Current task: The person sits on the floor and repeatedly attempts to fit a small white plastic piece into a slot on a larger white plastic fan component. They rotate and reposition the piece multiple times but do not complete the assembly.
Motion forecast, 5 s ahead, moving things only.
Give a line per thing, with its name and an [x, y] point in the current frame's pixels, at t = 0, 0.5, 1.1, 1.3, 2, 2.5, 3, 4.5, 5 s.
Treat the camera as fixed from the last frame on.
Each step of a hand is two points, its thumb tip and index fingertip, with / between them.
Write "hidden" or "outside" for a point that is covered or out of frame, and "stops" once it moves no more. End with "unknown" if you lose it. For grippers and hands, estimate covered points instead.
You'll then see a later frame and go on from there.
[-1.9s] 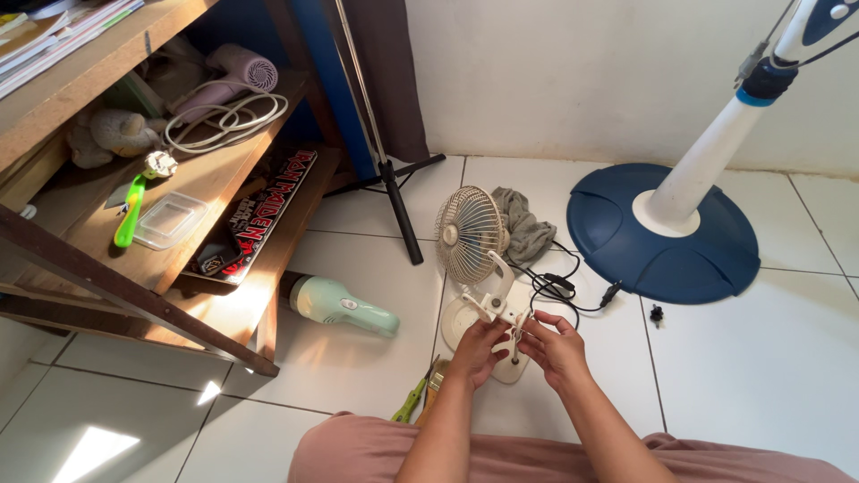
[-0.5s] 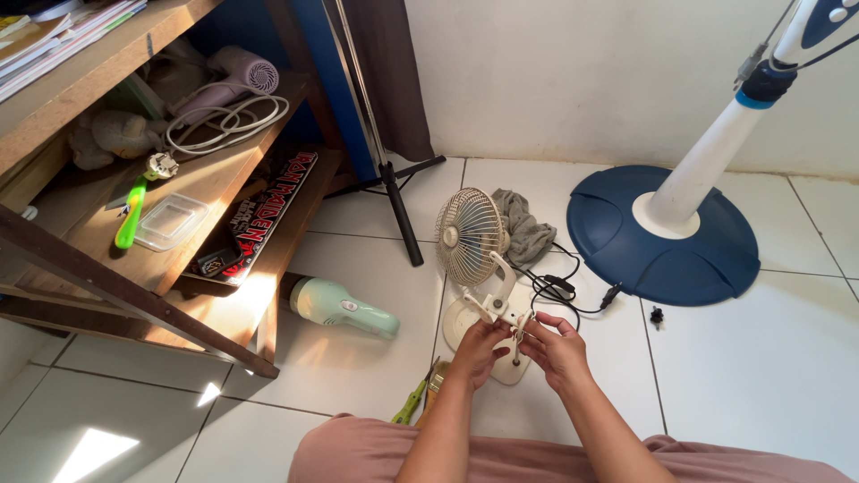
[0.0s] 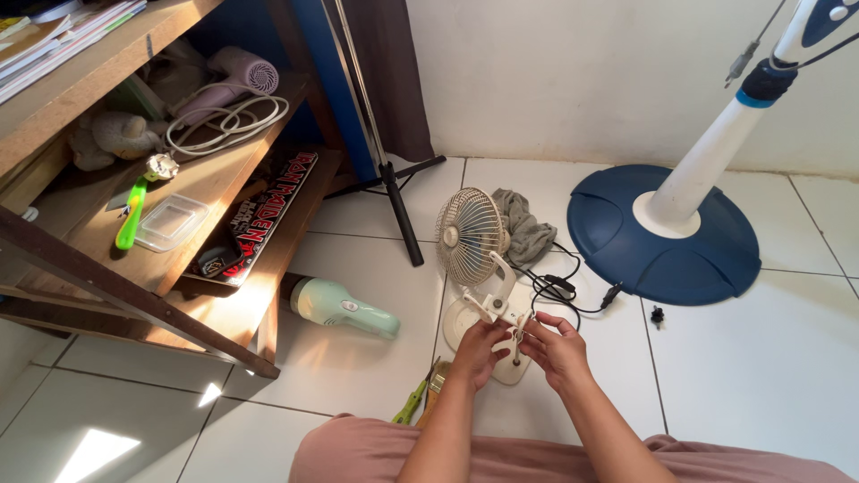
right hand: [528, 321]/[536, 316] [528, 321]/[536, 316] [528, 321]/[536, 316] [530, 320]/[537, 315] [534, 321]/[534, 312] [531, 330]/[533, 315] [531, 327]/[533, 315] [535, 328]/[532, 323] [532, 326]/[525, 330]

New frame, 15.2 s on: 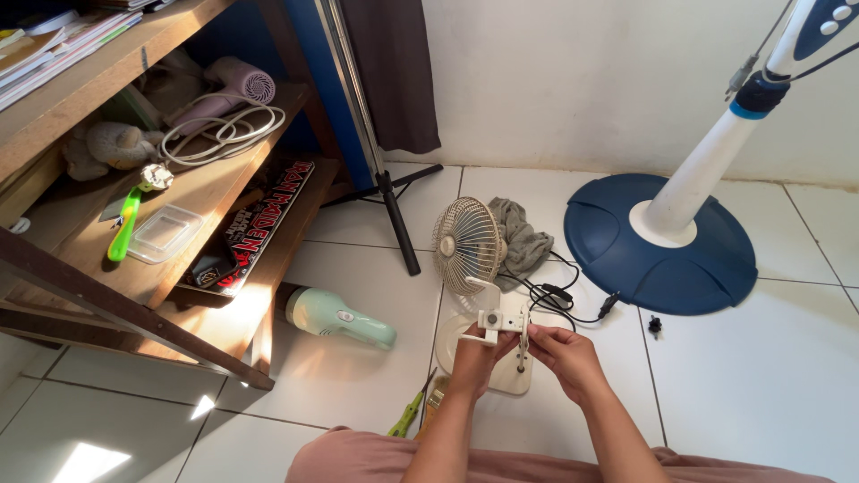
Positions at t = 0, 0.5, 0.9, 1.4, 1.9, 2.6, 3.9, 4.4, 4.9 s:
small white plastic piece: [525, 327] [526, 328] [543, 325] [529, 319] [529, 318] [532, 322] [528, 332] [534, 328] [549, 344]
right hand: [536, 328]/[528, 331] [534, 328]/[529, 337] [548, 320]/[544, 327] [545, 319]/[533, 313] [541, 322]/[532, 314] [540, 330]/[540, 322] [539, 328]/[533, 330] [546, 323]/[544, 324] [555, 332]/[546, 321]

